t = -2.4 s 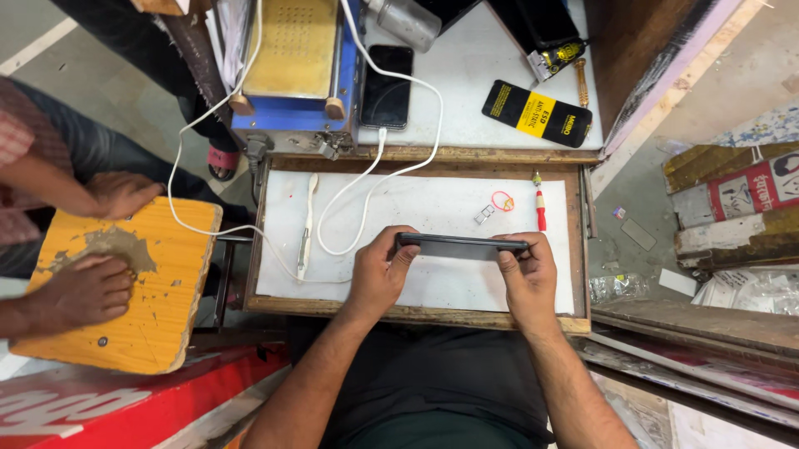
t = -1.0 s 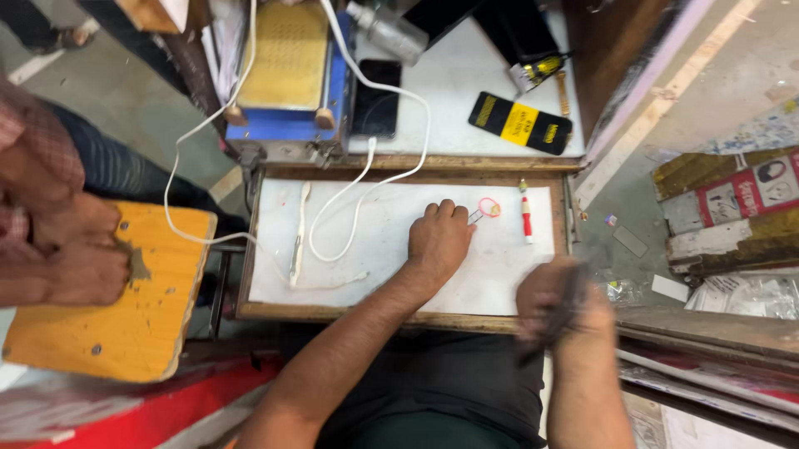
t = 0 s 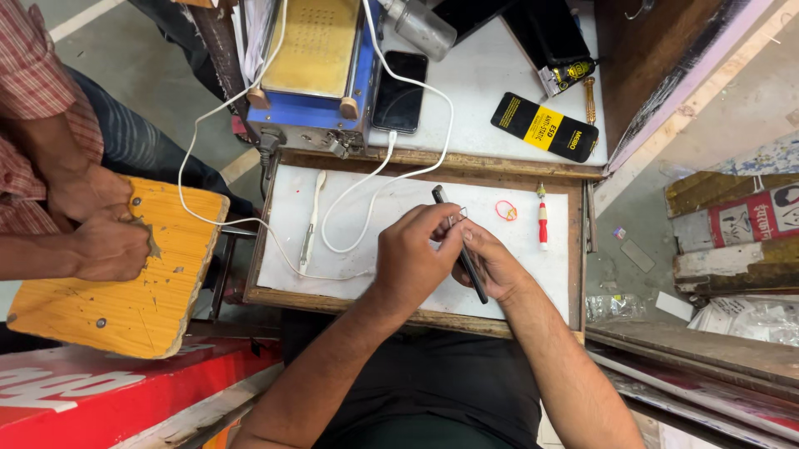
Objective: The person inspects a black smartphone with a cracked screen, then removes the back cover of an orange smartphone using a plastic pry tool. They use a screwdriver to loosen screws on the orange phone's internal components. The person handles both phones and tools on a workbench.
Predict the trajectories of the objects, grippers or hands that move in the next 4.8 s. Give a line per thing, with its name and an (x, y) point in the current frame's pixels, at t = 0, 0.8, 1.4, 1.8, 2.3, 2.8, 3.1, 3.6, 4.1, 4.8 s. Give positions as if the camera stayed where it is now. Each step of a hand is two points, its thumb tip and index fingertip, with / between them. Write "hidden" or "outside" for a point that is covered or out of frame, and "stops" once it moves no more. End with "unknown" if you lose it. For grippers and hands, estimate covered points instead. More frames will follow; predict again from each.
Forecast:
black smartphone with cracked screen: (461, 246) (463, 240) (453, 239) (448, 240) (451, 239) (396, 244) (197, 196) (130, 203) (39, 140) hidden
white toothbrush: (312, 222) (312, 222) (312, 222) (312, 222) (312, 222) (312, 222) (312, 222) (312, 222) (312, 222) (412, 217)
red and white pen-shaped tool: (543, 220) (543, 220) (543, 220) (543, 220) (543, 220) (543, 220) (543, 220) (543, 220) (539, 212) (442, 243)
left hand: (458, 224)/(456, 206) (435, 221)/(437, 209) (421, 216)/(429, 203) (413, 211)/(425, 203) (426, 209)/(425, 183) (361, 230)/(364, 207) (190, 243)/(168, 211) (146, 247)/(120, 224) (301, 225)/(291, 206) (407, 247)/(402, 221)
right hand: (467, 225)/(439, 220) (470, 225)/(447, 220) (455, 227)/(440, 214) (451, 230)/(438, 206) (450, 230)/(436, 206) (451, 228)/(426, 215) (446, 236)/(439, 242) (439, 248)/(433, 256) (535, 228)/(535, 201) (457, 239)/(448, 224)

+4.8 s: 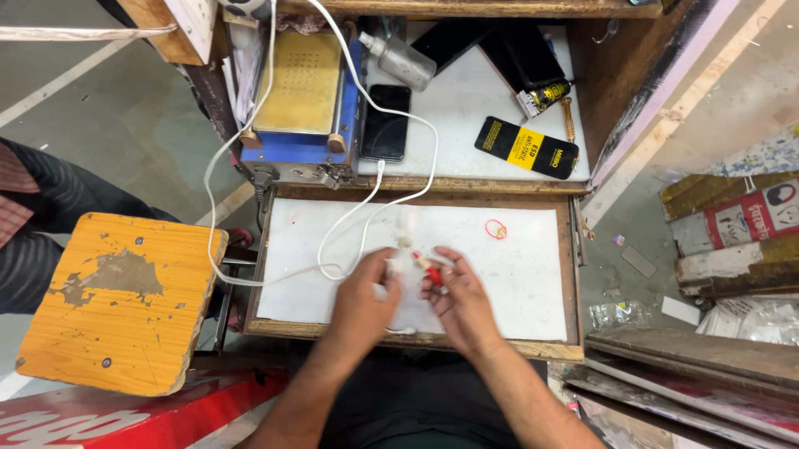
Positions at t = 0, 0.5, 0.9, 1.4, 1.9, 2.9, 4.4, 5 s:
white toothbrush: (399, 249) (543, 122) (573, 116) stops
red and white pen-shaped tool: (431, 273) (586, 124) (500, 54) stops
red and yellow rubber bands: (496, 229) (496, 229) (496, 229) (496, 229) (496, 229) (496, 229) (521, 218) (520, 216)
left hand: (397, 278)/(391, 252) (428, 285)/(429, 262) (418, 278)/(419, 268) (416, 275)/(419, 269) (412, 267)/(415, 262) (395, 281)/(384, 254) (311, 248)/(286, 227) (307, 240)/(285, 220)
right hand: (447, 266)/(438, 251) (541, 147)/(545, 125) (502, 141)/(499, 116) (478, 68)/(480, 57) (475, 55)/(511, 19) (451, 255)/(449, 260) (538, 220)/(531, 207) (524, 189)/(534, 151)

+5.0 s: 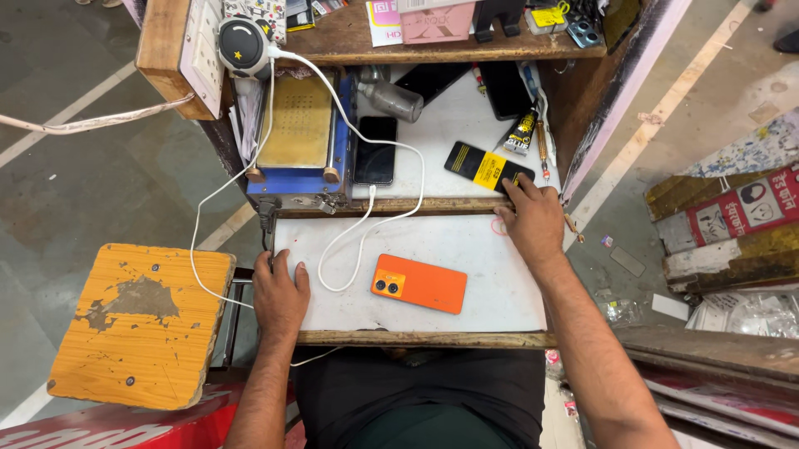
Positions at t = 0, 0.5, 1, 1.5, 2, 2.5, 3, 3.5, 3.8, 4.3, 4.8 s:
orange smartphone: (419, 283) (419, 283) (419, 283) (439, 277) (455, 260) (451, 261) stops
yellow-labelled plastic screen protector sheet: (489, 170) (459, 229) (428, 291) (392, 270) (391, 237) (421, 216) (412, 212) (420, 216) (425, 210) (424, 214) (430, 214)
left hand: (305, 262)/(285, 244) (372, 289)/(352, 260) (408, 300)/(407, 299) (387, 289)/(391, 286) (395, 264)/(396, 256) (407, 239)/(405, 231) (404, 235)/(404, 230) (407, 233)/(405, 227) (410, 231)/(407, 225) (413, 234)/(407, 228) (415, 230)/(413, 224)
right hand: (496, 207)/(503, 174) (468, 269)/(459, 261) (456, 268)/(457, 248) (455, 278)/(470, 256) (441, 245)/(440, 233) (446, 250)/(443, 219) (444, 253)/(445, 219) stops

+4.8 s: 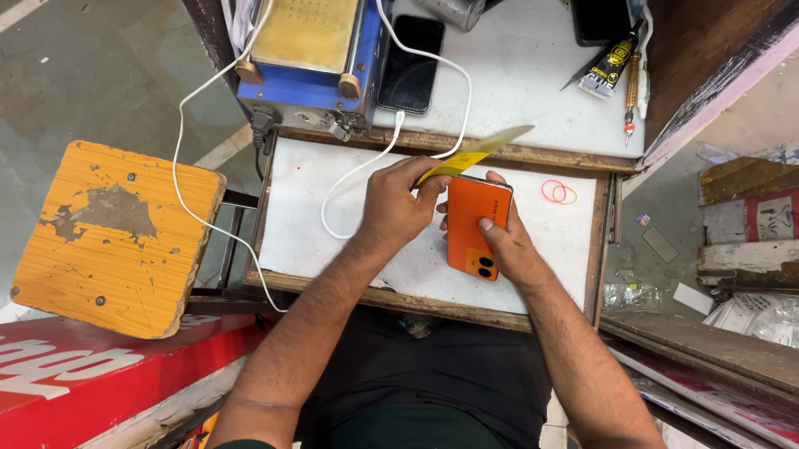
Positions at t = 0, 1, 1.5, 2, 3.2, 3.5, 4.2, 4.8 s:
yellow-labelled plastic screen protector sheet: (469, 156) (417, 184) (464, 142) (460, 206) (369, 221) stops
left hand: (448, 176)/(447, 166) (403, 211)/(399, 200) (457, 179)/(454, 157) (443, 219)/(451, 198) (468, 200)/(468, 179) (472, 191)/(473, 176) (473, 190)/(473, 174) (476, 186)/(477, 172)
right hand: (482, 219)/(486, 168) (504, 217)/(512, 181) (509, 218)/(517, 183) (511, 212)/(516, 178) (514, 209)/(520, 182) (510, 207)/(514, 181) (507, 208)/(512, 182) (521, 202)/(513, 185)

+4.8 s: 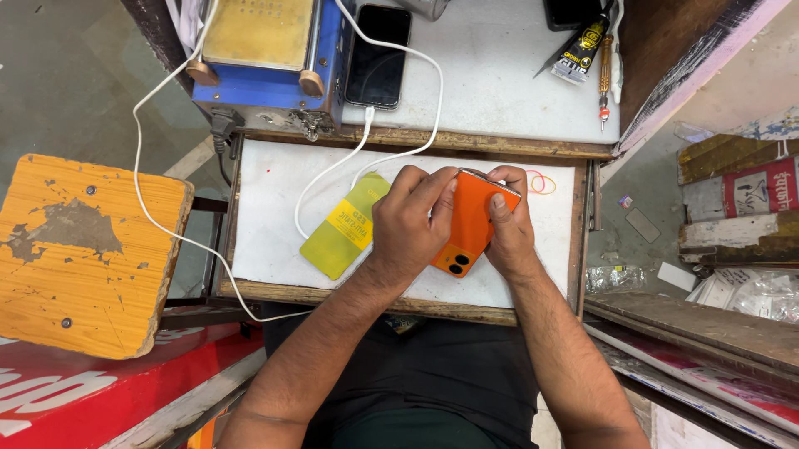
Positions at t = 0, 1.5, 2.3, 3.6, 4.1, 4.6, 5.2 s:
orange smartphone: (472, 223) (463, 227) (457, 230) (461, 242) (455, 242) (456, 239) (450, 242)
small thin metal pry blade: hidden (450, 180) hidden hidden hidden (474, 181) hidden
left hand: (452, 183)/(452, 168) (447, 185)/(446, 173) (463, 183)/(468, 175) (480, 194)/(490, 186) (471, 197)/(492, 192) (482, 193)/(482, 184) (472, 200)/(479, 190)
right hand: (500, 197)/(492, 179) (493, 197)/(481, 177) (466, 209)/(464, 171) (466, 220)/(466, 187) (461, 223)/(462, 176) (462, 221)/(464, 174) (458, 227)/(463, 175)

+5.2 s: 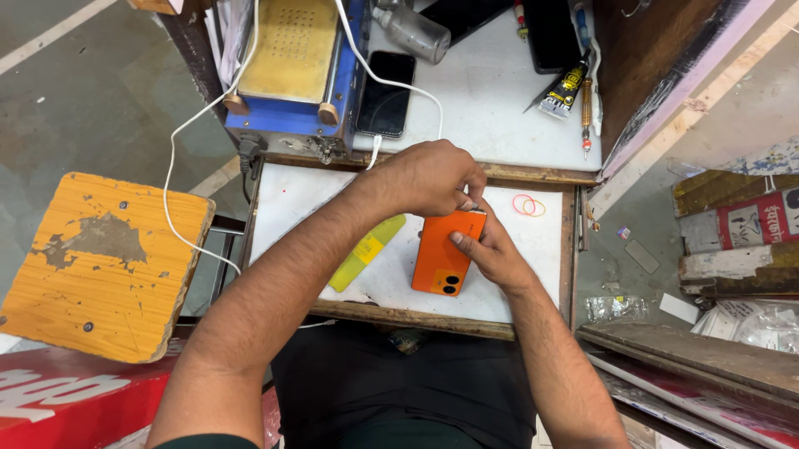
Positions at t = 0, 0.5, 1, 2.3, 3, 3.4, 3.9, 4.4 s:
orange smartphone: (447, 251) (437, 254) (420, 256) (438, 265) (440, 265) (425, 268) (422, 265) (412, 264)
yellow-labelled plastic screen protector sheet: (367, 249) (367, 249) (367, 249) (367, 249) (354, 218) (441, 218) (443, 238) (436, 229)
left hand: (466, 209)/(472, 200) (410, 226)/(423, 217) (391, 234)/(395, 225) (299, 144)/(287, 141) (346, 247)/(329, 230) (402, 259)/(392, 242) (408, 255)/(404, 238) (375, 263)/(382, 240)
right hand: (454, 236)/(460, 192) (430, 245)/(431, 226) (409, 249)/(412, 233) (455, 236)/(464, 242) (455, 252)/(465, 252) (433, 267)/(444, 258) (388, 275)/(433, 237) (388, 272)/(420, 243)

